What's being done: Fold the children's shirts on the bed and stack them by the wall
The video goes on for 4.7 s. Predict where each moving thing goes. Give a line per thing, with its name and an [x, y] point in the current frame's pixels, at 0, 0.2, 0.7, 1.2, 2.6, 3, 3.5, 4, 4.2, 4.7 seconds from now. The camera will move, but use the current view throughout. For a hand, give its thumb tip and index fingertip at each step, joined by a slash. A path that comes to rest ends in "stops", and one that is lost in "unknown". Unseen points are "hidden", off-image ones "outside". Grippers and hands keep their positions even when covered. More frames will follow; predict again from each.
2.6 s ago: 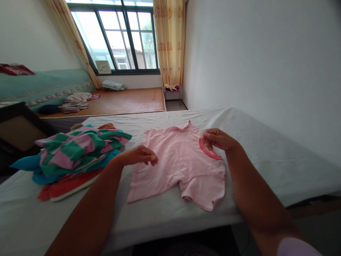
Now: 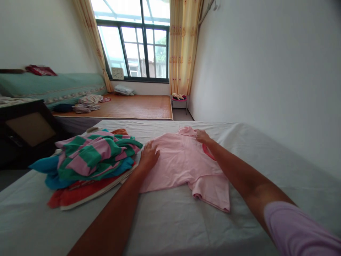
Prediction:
left hand: [157, 151]/[158, 145] [161, 155]/[160, 149] [161, 155]/[161, 149] [162, 156]/[164, 151] [161, 155]/[164, 150] [161, 155]/[163, 150] [164, 159]/[166, 153] [171, 169]/[173, 160] [160, 186]/[163, 177] [152, 165]/[154, 163]
right hand: [196, 134]/[194, 131] [204, 141]/[204, 137] [196, 150]/[192, 144] [170, 138]/[169, 132] [190, 131]/[192, 131] [184, 138]/[181, 134] [195, 156]/[191, 148] [221, 172]/[213, 163] [236, 189]/[225, 182] [221, 161]/[217, 161]

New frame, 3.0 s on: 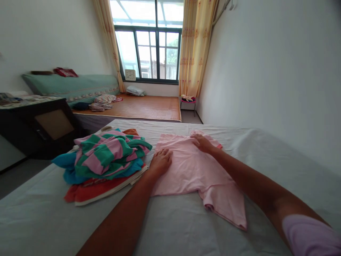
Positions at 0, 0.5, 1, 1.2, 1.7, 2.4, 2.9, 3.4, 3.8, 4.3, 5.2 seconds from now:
pink T-shirt with red collar: [188, 164] [188, 164] [188, 164] [188, 164] [191, 161] [190, 152] [192, 156] stops
left hand: [171, 158]/[173, 152] [174, 162]/[176, 156] [181, 174]/[183, 165] [170, 191]/[173, 182] [162, 169]/[165, 167] [165, 155]/[166, 151] [168, 161]/[168, 159] [166, 159]/[167, 157] [194, 174]/[195, 163] [173, 163]/[168, 153] [174, 162]/[170, 153]
right hand: [195, 142]/[192, 137] [206, 162]/[202, 153] [236, 183]/[227, 172] [255, 206]/[241, 196] [238, 171]/[233, 171] [233, 161]/[230, 160] [231, 167]/[226, 163] [236, 162]/[227, 161] [206, 172]/[202, 160] [212, 170]/[210, 158] [214, 166]/[211, 157]

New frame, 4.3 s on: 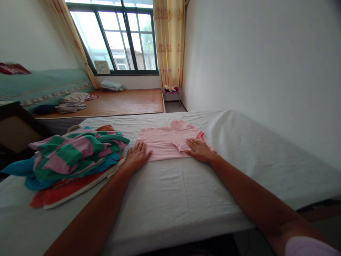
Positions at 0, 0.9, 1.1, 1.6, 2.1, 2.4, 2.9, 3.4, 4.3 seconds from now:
left hand: [150, 152]/[145, 144] [151, 151]/[148, 143] [147, 150]/[144, 143] [143, 149]/[141, 142] [143, 149]/[141, 142] [158, 146]/[158, 141] [160, 137]/[159, 132] [150, 134]/[145, 129] [145, 134]/[143, 130]
right hand: [185, 151]/[185, 141] [187, 148]/[186, 140] [192, 144]/[192, 138] [195, 142]/[196, 137] [195, 142]/[196, 137] [184, 143]/[183, 137] [179, 136]/[178, 131] [187, 133]/[187, 128] [185, 124]/[188, 121]

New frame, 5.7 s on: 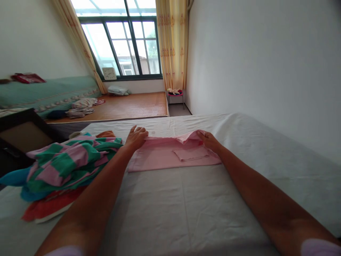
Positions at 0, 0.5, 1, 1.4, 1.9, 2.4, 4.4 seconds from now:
left hand: [144, 139]/[148, 138] [139, 149]/[145, 146] [139, 152]/[145, 150] [172, 156]/[179, 155] [179, 165]/[185, 164] [154, 150]/[154, 144] unknown
right hand: [197, 133]/[195, 138] [195, 147]/[193, 147] [191, 141]/[192, 149] [188, 146]/[187, 148] [196, 143]/[194, 142] [188, 147]/[188, 140] [221, 128]/[214, 132]

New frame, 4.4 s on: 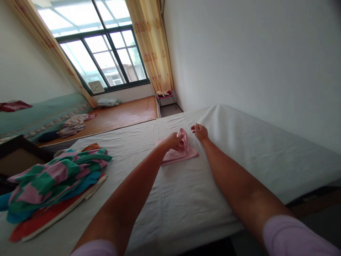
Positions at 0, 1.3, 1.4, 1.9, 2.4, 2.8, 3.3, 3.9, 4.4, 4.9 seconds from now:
pink T-shirt with red collar: hidden hidden [173, 150] [184, 122] [224, 128] [222, 132] stops
green and pink striped shirt: [56, 176] [56, 176] [56, 176] [56, 176] [56, 176] [56, 176] [108, 164] [158, 152] [154, 151] [150, 140]

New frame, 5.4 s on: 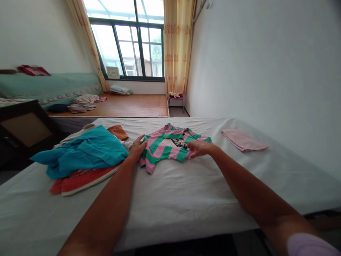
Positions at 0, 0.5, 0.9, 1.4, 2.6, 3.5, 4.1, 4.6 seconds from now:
green and pink striped shirt: [169, 144] [172, 142] [174, 144] [180, 151] [178, 143] [174, 145] [178, 141] [176, 146]
left hand: [149, 143]/[147, 136] [146, 143]/[147, 139] [148, 144]/[149, 141] [155, 146]/[157, 147] [150, 115]/[148, 117] [152, 151]/[154, 152] [155, 156]/[155, 157] [143, 158]/[143, 156]
right hand: [189, 157]/[188, 150] [213, 133]/[210, 130] [200, 149]/[197, 145] [220, 138]/[217, 133] [212, 113]/[213, 113] [201, 135]/[201, 135] [201, 140]/[203, 142] [201, 166]/[198, 158]

